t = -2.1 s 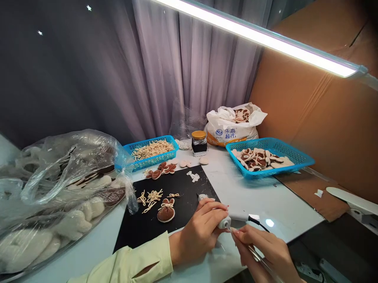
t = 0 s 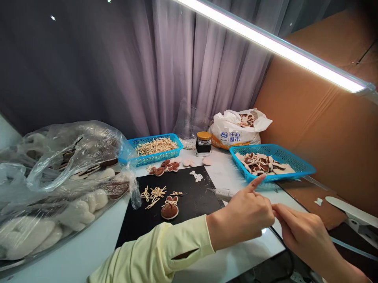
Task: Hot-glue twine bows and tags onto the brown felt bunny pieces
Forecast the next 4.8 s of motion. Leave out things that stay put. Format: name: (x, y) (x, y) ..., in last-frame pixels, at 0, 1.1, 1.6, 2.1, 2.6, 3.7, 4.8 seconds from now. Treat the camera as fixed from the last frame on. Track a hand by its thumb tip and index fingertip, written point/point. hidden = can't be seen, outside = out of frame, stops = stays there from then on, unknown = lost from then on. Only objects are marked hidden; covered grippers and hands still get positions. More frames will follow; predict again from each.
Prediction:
white hot glue gun: (242, 203) (253, 212) (243, 206) (240, 208) (234, 227) (230, 227) (230, 226)
long clear glue stick: (346, 246) hidden (306, 229) (303, 226) (285, 236) stops
brown felt bunny with twine bow: (169, 208) (169, 208) (169, 208) (171, 209) (175, 208) (180, 211) (179, 210)
left hand: (257, 214)/(257, 212) (252, 234)/(258, 205) (165, 200)/(159, 205) (174, 210)/(165, 210) (178, 213)/(179, 212) (182, 219)/(187, 218) (180, 219)/(185, 218)

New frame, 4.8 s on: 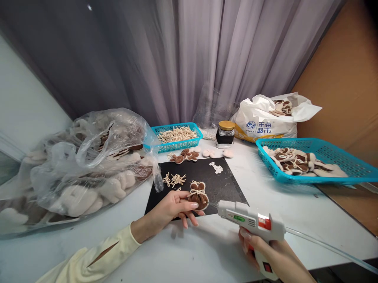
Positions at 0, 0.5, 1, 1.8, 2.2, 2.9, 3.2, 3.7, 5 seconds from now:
white hot glue gun: (255, 222) (252, 222) (271, 220) (255, 190) (251, 182) stops
long clear glue stick: (331, 248) (331, 248) (343, 263) (272, 244) (250, 238) stops
brown felt bunny with twine bow: (198, 197) (197, 197) (191, 196) (192, 212) (192, 214) (191, 211) (190, 208) (190, 200) (192, 203)
small white tag: hidden hidden hidden hidden hidden (215, 170) (219, 173) (208, 208) (200, 210)
left hand: (199, 205)/(203, 205) (198, 205)/(201, 207) (192, 202)/(197, 202) (193, 221)/(200, 222) (192, 224)/(201, 223) (192, 219)/(200, 221) (191, 216)/(199, 217) (192, 208)/(198, 206) (194, 212)/(201, 207)
right hand: (240, 226)/(246, 249) (237, 226)/(247, 250) (257, 221)/(260, 231) unknown

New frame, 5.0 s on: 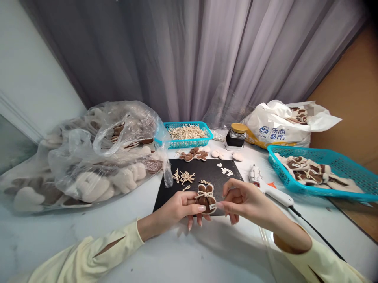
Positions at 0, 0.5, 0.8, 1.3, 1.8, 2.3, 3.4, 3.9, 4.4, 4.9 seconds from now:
left hand: (206, 208)/(212, 205) (208, 211)/(214, 208) (209, 212)/(213, 209) (207, 201)/(210, 203) (210, 202)/(211, 202) (211, 202)/(212, 206) (212, 205)/(216, 202) (210, 205)/(212, 201) (211, 210)/(211, 216) (212, 207)/(212, 209)
right hand: (217, 206)/(225, 200) (213, 215)/(215, 201) (212, 213)/(216, 204) (216, 204)/(213, 203) (213, 203)/(213, 202) (214, 203)/(215, 207) (215, 206)/(216, 208) (215, 207)/(216, 208) (216, 210)/(216, 213) (215, 206)/(218, 211)

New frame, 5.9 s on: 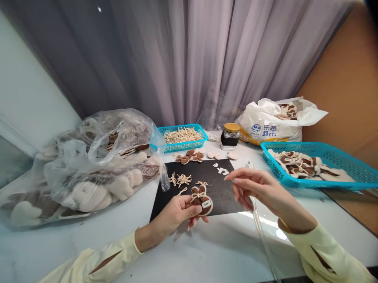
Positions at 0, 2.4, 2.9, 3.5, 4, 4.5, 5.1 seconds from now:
left hand: (205, 206)/(209, 207) (175, 205)/(171, 217) (220, 228)/(208, 231) (215, 233)/(209, 248) (212, 214)/(225, 238) (212, 188)/(218, 193) (232, 231)/(225, 233)
right hand: (233, 180)/(227, 183) (281, 218)/(281, 217) (211, 236)/(217, 241) (215, 232)/(218, 244) (237, 207)/(229, 216) (214, 256)/(203, 238) (210, 266)/(210, 264)

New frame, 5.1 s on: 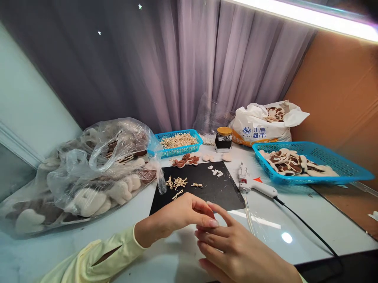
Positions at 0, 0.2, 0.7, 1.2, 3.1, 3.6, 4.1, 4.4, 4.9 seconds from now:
white hot glue gun: (249, 183) (249, 183) (249, 183) (249, 183) (249, 183) (249, 183) (249, 183) (249, 185) (257, 177)
long clear glue stick: (250, 219) (250, 219) (250, 219) (250, 219) (250, 219) (250, 219) (250, 219) (250, 219) (247, 228)
plain brown felt bunny: (179, 164) (179, 164) (179, 164) (179, 164) (179, 164) (179, 164) (178, 166) (180, 164) (188, 165)
left hand: (220, 225)/(215, 228) (214, 211)/(211, 215) (206, 216)/(203, 227) (205, 201)/(203, 210) unknown
right hand: (201, 259)/(202, 258) (202, 254)/(200, 255) (202, 253)/(198, 251) (202, 251)/(198, 246) unknown

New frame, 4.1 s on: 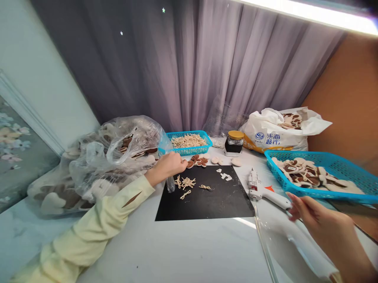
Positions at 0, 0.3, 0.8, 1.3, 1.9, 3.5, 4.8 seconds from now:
white hot glue gun: (260, 191) (259, 191) (269, 183) (283, 195) (257, 214) (257, 213) (268, 234)
long clear glue stick: (264, 243) (264, 243) (261, 237) (345, 212) (321, 237) (317, 263) (345, 264)
plain brown felt bunny: (188, 164) (189, 163) (198, 164) (208, 192) (210, 196) (226, 224) (217, 205)
left hand: (182, 163)/(178, 169) (189, 159)/(186, 157) (203, 167)/(201, 167) (215, 200)/(215, 196) (217, 204)/(215, 209) (227, 238)/(234, 240) (222, 214)/(221, 218)
right hand: (291, 201)/(292, 207) (278, 202)/(268, 185) (277, 193)/(273, 183) (276, 208)/(282, 226) (253, 230)/(263, 256) (238, 222)/(232, 217) (258, 248)/(273, 276)

